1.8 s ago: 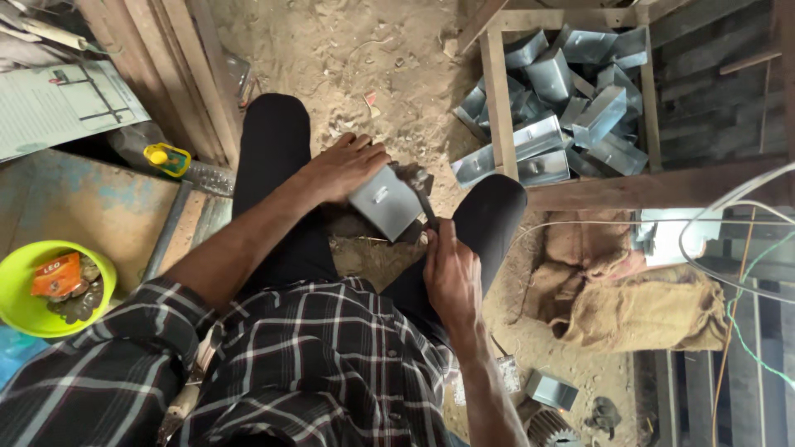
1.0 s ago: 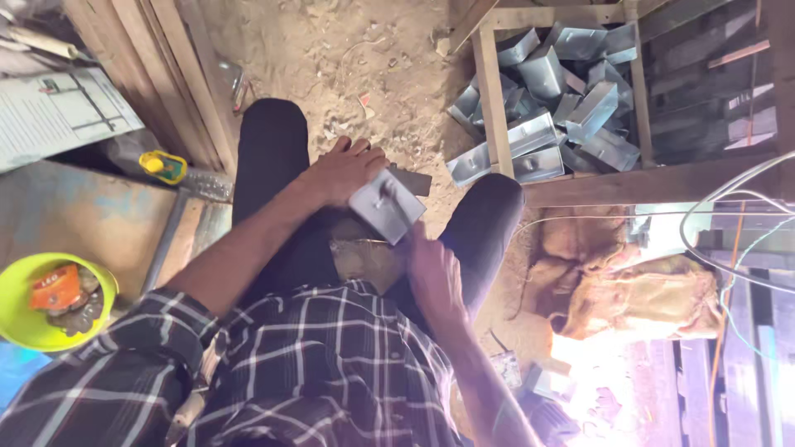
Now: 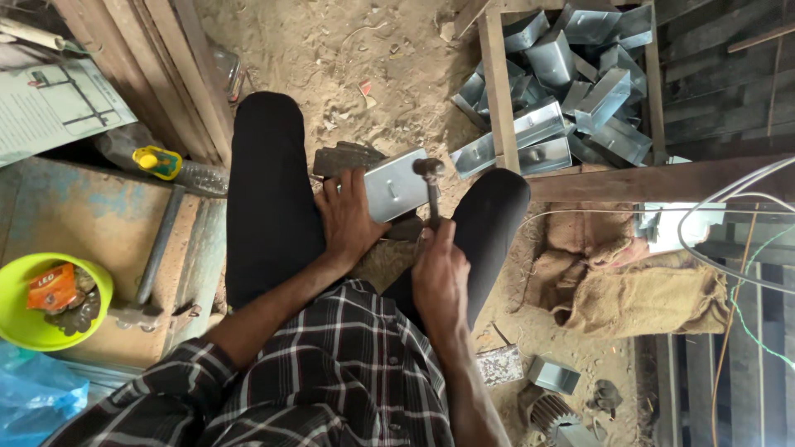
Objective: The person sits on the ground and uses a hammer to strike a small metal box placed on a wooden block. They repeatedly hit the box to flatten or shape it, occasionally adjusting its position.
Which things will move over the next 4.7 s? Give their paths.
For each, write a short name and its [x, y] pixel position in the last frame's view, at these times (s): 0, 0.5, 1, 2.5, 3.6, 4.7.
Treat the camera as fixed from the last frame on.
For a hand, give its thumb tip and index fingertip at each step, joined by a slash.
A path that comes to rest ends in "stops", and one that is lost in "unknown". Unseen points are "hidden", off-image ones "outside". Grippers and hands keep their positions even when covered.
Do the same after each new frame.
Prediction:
open rectangular sheet-metal box: [390, 189] [395, 186] [400, 188] [377, 201] [369, 203] [373, 210]
ball-peen hammer: [434, 202] [412, 202] [427, 215] [479, 177] [451, 195] [475, 195]
left hand: [385, 224]/[362, 170] [385, 224]/[361, 172] [387, 228]/[367, 166] [383, 193]/[363, 160] [374, 193]/[359, 171] [378, 199]/[360, 176]
right hand: [426, 233]/[431, 234] [411, 224]/[418, 228] [424, 236]/[434, 231] [462, 207]/[460, 207] [439, 212]/[438, 203] [456, 226]/[458, 229]

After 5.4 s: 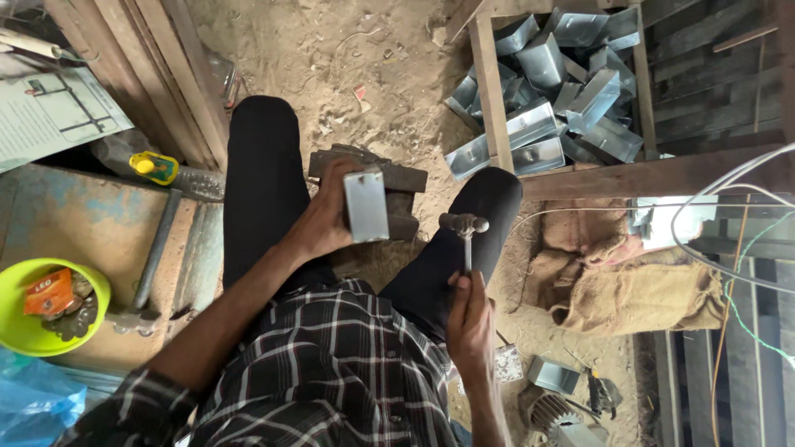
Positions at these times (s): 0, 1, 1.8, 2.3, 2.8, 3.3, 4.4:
open rectangular sheet-metal box: [365, 206] [381, 204] [383, 213] [384, 214] [386, 217] [391, 219] [430, 226]
ball-peen hammer: [467, 253] [437, 276] [438, 301] [460, 277] [451, 221] [487, 229] [521, 247]
left hand: [378, 239]/[362, 165] [380, 237]/[376, 164] [380, 247]/[381, 172] [379, 247]/[383, 175] [381, 248]/[387, 179] [386, 251]/[394, 181] [421, 259]/[431, 198]
right hand: [466, 276]/[454, 282] [442, 297]/[444, 289] [444, 307]/[442, 304] [458, 290]/[461, 271] [451, 244]/[453, 251] [485, 251]/[476, 256] [523, 260]/[506, 275]

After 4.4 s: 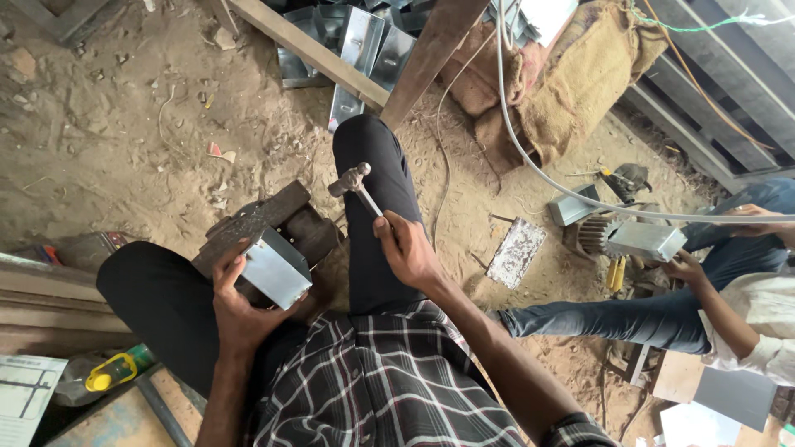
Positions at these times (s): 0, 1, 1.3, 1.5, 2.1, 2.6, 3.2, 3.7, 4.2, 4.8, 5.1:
open rectangular sheet-metal box: [276, 268] [270, 270] [270, 271] [269, 271] [248, 267] [241, 334] [232, 340] [222, 326] [232, 312] [235, 299] [227, 300]
ball-peen hammer: [370, 206] [365, 205] [364, 204] [364, 204] [361, 206] [312, 226] [256, 224] [228, 217] [300, 235] [292, 265] [286, 267]
left hand: [304, 292]/[241, 257] [300, 295]/[234, 259] [300, 295]/[235, 259] [299, 296]/[234, 258] [285, 287]/[210, 253] [185, 348]/[239, 319] [152, 362]/[226, 324] [266, 363]/[153, 354] [268, 336]/[196, 299] [257, 334]/[196, 284] [249, 332]/[191, 285]
right hand: [378, 217]/[384, 236] [373, 217]/[379, 238] [374, 217]/[378, 238] [373, 217]/[378, 238] [370, 221]/[377, 241] [298, 268]/[325, 262] [251, 274]/[268, 252] [227, 267]/[239, 245] [315, 236]/[312, 231] [318, 253]/[279, 272] [307, 255]/[269, 281]

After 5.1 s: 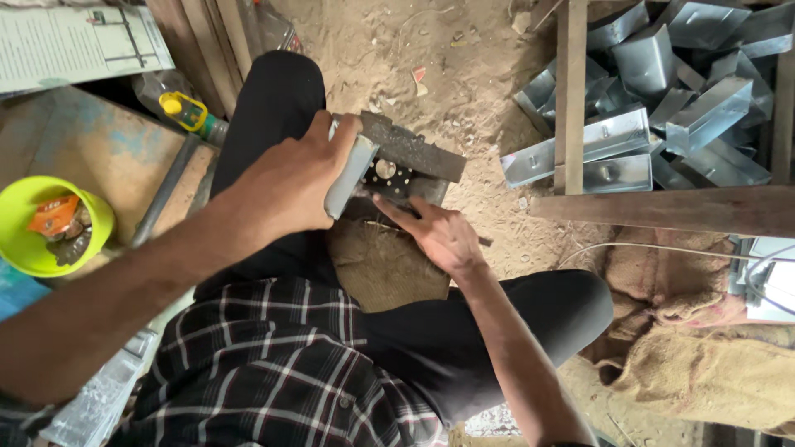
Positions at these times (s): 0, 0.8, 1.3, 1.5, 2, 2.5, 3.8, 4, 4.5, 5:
open rectangular sheet-metal box: [350, 170] [345, 167] [346, 167] [346, 167] [346, 166] [348, 165] [363, 133] [368, 125] [366, 125] [359, 144]
ball-peen hammer: [400, 206] [403, 200] [403, 198] [407, 195] [413, 192] [418, 183] [431, 190] [435, 188] [416, 173] [408, 179]
left hand: [325, 214]/[348, 123] [324, 201]/[346, 116] [328, 197]/[349, 114] [328, 197]/[349, 114] [331, 198]/[346, 117] [328, 198]/[347, 117] [331, 161]/[358, 76] [342, 163]/[364, 74] [340, 158]/[367, 72] [326, 167]/[359, 87]
right hand: [422, 219]/[377, 198] [424, 220]/[388, 196] [420, 214]/[386, 190] [424, 213]/[387, 186] [432, 213]/[399, 185] [437, 207]/[405, 179] [448, 215]/[418, 185] [449, 211]/[421, 182] [431, 192]/[398, 160] [421, 195]/[387, 167]

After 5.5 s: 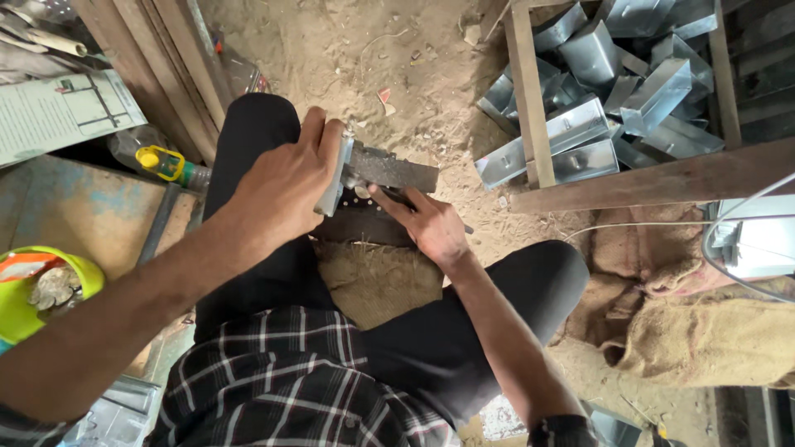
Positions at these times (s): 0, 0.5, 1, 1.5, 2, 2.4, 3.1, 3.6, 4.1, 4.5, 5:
open rectangular sheet-metal box: [333, 175] [333, 182] [332, 182] [334, 180] [334, 181] [331, 165] [323, 171] [318, 209] [338, 217] [321, 248] [331, 202]
ball-peen hammer: [390, 195] [390, 189] [386, 195] [389, 189] [397, 196] [393, 189] [453, 162] [434, 197] [447, 207] [433, 216] [411, 182]
left hand: [307, 205]/[331, 130] [308, 217]/[331, 135] [307, 214]/[329, 133] [301, 208]/[331, 131] [308, 213]/[329, 137] [313, 194]/[326, 121] [316, 220]/[263, 122] [317, 263]/[252, 178] [216, 206]/[285, 200] [280, 253]/[322, 226] [326, 233]/[317, 174]
right hand: [403, 209]/[372, 185] [411, 205]/[375, 180] [401, 211]/[363, 184] [403, 205]/[372, 181] [413, 210]/[378, 185] [407, 206]/[375, 177] [448, 170]/[454, 164] [409, 199]/[421, 190] [416, 220]/[437, 199] [395, 241]/[423, 210] [404, 200]/[404, 194]

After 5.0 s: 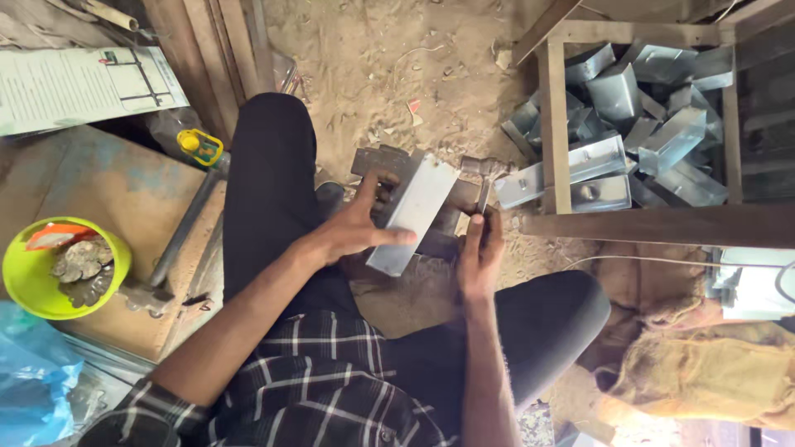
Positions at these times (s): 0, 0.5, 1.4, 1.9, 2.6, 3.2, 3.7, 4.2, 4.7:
open rectangular sheet-metal box: [411, 212] [402, 201] [401, 205] [376, 185] [381, 186] [382, 182] [397, 178] stops
ball-peen hammer: [481, 201] [463, 200] [478, 208] [475, 204] [474, 204] [471, 202] [468, 212] [453, 223] [455, 221]
left hand: [409, 242]/[395, 184] [408, 214]/[372, 174] [405, 214]/[372, 174] [351, 172]/[389, 173] [329, 146]/[409, 159] [336, 148]/[400, 159] [353, 142]/[404, 153] [354, 148]/[410, 161] [354, 149]/[401, 157]
right hand: [473, 217]/[470, 211] [458, 217]/[473, 187] [469, 228]/[484, 201] [473, 222]/[483, 193] [473, 226]/[479, 198] [472, 220]/[479, 193] [464, 226]/[480, 201] [449, 232]/[470, 213] [450, 232]/[465, 214]

